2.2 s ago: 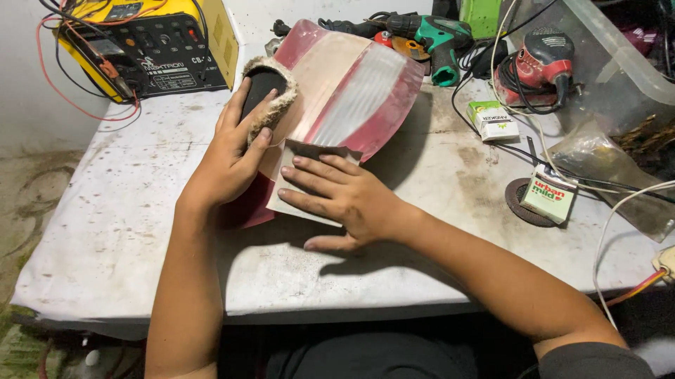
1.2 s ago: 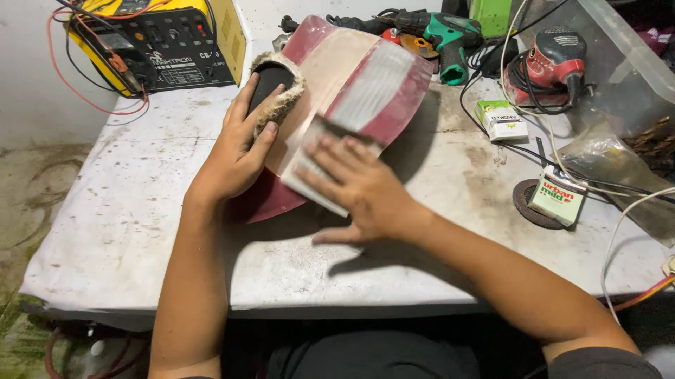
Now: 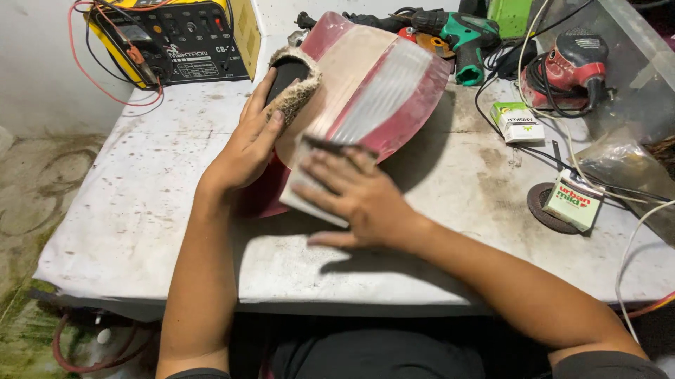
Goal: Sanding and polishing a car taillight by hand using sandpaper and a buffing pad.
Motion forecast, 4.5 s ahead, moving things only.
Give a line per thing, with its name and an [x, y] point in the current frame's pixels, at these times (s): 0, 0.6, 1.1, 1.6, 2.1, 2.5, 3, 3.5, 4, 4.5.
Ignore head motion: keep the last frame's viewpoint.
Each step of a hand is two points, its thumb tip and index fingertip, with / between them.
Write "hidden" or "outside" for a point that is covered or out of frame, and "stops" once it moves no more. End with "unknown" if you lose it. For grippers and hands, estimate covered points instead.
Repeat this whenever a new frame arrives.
red car taillight: [353, 103] [354, 104] [355, 103] [353, 104] [355, 104] [353, 102] [350, 101] [339, 107] stops
sheet of sandpaper: [327, 180] [352, 147] [328, 178] [332, 173] [331, 183] [323, 192] [486, 61] [440, 86] [439, 87] [461, 81]
round wool buffing pad: [292, 85] [294, 85] [293, 85] [294, 85] [294, 83] [293, 84] [324, 94] [360, 138] [313, 162] [357, 119]
left hand: [279, 115]/[291, 85] [284, 117]/[298, 85] [284, 117]/[297, 86] [286, 117]/[298, 84] [286, 116]/[298, 83] [288, 116]/[303, 82] [355, 137]/[354, 89] [385, 191]/[403, 153] [339, 214]/[354, 171] [357, 157]/[397, 126]
right hand: [308, 243]/[292, 187] [329, 206]/[316, 153] [311, 243]/[295, 184] [316, 243]/[297, 178] [320, 246]/[297, 193] [312, 262]/[291, 204] [489, 68]/[475, 64] [434, 101]/[426, 77] [430, 105]/[424, 81] [456, 92]/[449, 63]

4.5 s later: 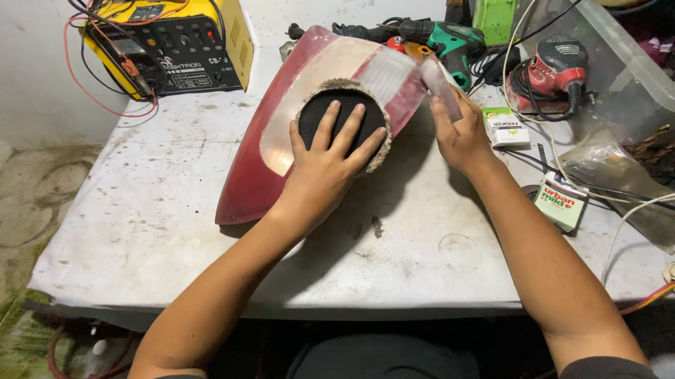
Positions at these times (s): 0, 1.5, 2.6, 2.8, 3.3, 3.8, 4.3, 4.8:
red car taillight: [327, 116] [328, 104] [339, 136] [340, 139] [341, 138] [346, 150] [331, 162] [331, 162]
sheet of sandpaper: [442, 88] [457, 99] [478, 144] [466, 135] [457, 129] [456, 168] [392, 99] [383, 152]
round wool buffing pad: [343, 126] [302, 125] [253, 106] [252, 112] [274, 135] [268, 98] [357, 62] [356, 104]
left hand: [345, 163]/[381, 132] [307, 184]/[326, 130] [274, 123]/[265, 87] [268, 127]/[264, 90] [290, 169]/[287, 128] [263, 128]/[272, 92] [339, 90]/[354, 49] [360, 171]/[381, 110]
right hand: [437, 99]/[431, 71] [422, 87]/[453, 95] [438, 148]/[502, 139] [435, 143]/[490, 149] [427, 126]/[461, 150] [430, 164]/[461, 157] [365, 142]/[360, 134] [368, 149]/[381, 82]

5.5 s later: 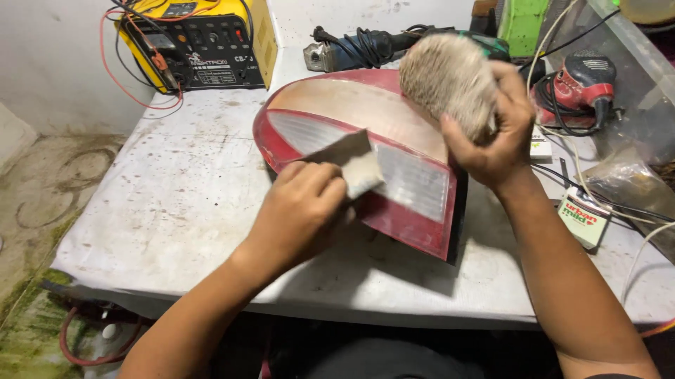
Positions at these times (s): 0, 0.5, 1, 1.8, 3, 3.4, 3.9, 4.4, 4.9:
sheet of sandpaper: [346, 168] [297, 121] [278, 141] [298, 154] [383, 211] [327, 196] [362, 218] [360, 222] [314, 183]
round wool buffing pad: [449, 86] [426, 102] [436, 92] [455, 70] [462, 69] [455, 73] [451, 71] [447, 73] [454, 70]
left hand: [351, 205]/[333, 196] [323, 164]/[311, 124] [339, 181]/[291, 165] [339, 207]/[324, 147] [427, 283]/[421, 207] [395, 252]/[365, 187] [422, 292]/[405, 205] [411, 280]/[390, 198] [371, 222]/[341, 152]
right hand: [448, 119]/[463, 84] [430, 125]/[410, 106] [418, 130]/[423, 88] [442, 96]/[436, 77] [451, 94]/[451, 72] [441, 103]/[440, 78] [432, 105]/[426, 90] [433, 109]/[426, 104] [442, 96]/[436, 80]

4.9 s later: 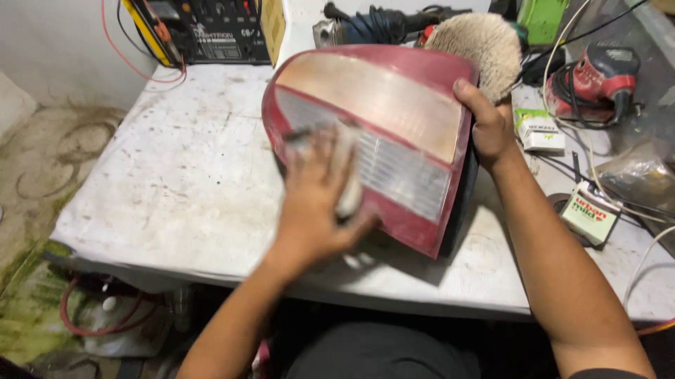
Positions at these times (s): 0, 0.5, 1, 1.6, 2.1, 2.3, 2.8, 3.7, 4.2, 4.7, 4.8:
sheet of sandpaper: [322, 168] [312, 160] [321, 154] [370, 187] [394, 210] [348, 166] [355, 174] [343, 153] [334, 146] [359, 178] [400, 212]
left hand: [379, 211]/[351, 138] [373, 205]/[340, 134] [384, 200]/[356, 129] [425, 257]/[408, 167] [445, 284]/[438, 196] [400, 215]/[389, 144] [417, 247]/[398, 155] [405, 208]/[379, 129] [404, 200]/[370, 120] [423, 235]/[396, 150] [451, 282]/[444, 198]
right hand: [461, 83]/[455, 66] [462, 84]/[460, 64] [465, 79]/[465, 60] [465, 82]/[465, 58] [463, 82]/[464, 59] [464, 82]/[461, 65] [464, 82]/[466, 52] stops

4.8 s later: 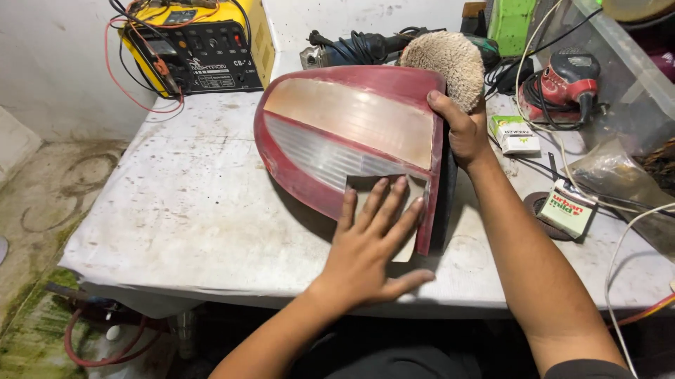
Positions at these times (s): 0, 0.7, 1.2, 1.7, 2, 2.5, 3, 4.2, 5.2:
sheet of sandpaper: [383, 216] [311, 169] [344, 185] [363, 206] [286, 157] [288, 163] [274, 147] [331, 190] [293, 170]
left hand: [434, 277]/[421, 200] [378, 209]/[337, 140] [408, 240]/[369, 160] [422, 266]/[390, 183] [339, 188]/[303, 133] [345, 197]/[307, 139] [324, 181]/[295, 126] [387, 257]/[365, 176] [357, 217]/[311, 150]

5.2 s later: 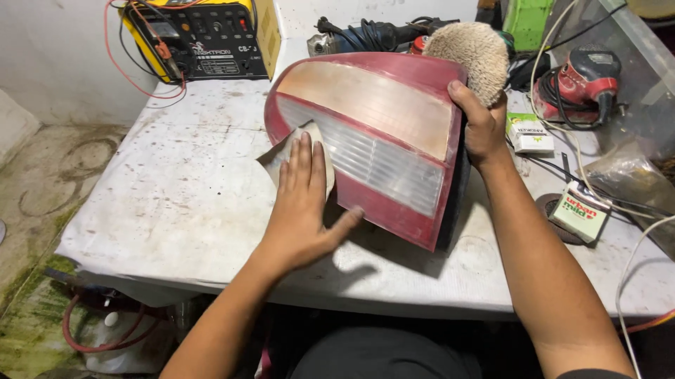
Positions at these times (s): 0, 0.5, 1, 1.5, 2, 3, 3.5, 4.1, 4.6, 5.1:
sheet of sandpaper: [298, 163] [297, 150] [270, 141] [259, 133] [260, 134] [288, 156] [357, 202] [352, 204] [345, 205] [357, 204]
left hand: [364, 214]/[318, 143] [356, 192]/[318, 130] [324, 164]/[286, 120] [311, 142]/[276, 111] [310, 138]/[275, 110] [358, 189]/[306, 135] [415, 281]/[389, 185] [387, 259]/[372, 215] [365, 252]/[380, 210] [388, 263]/[381, 177]

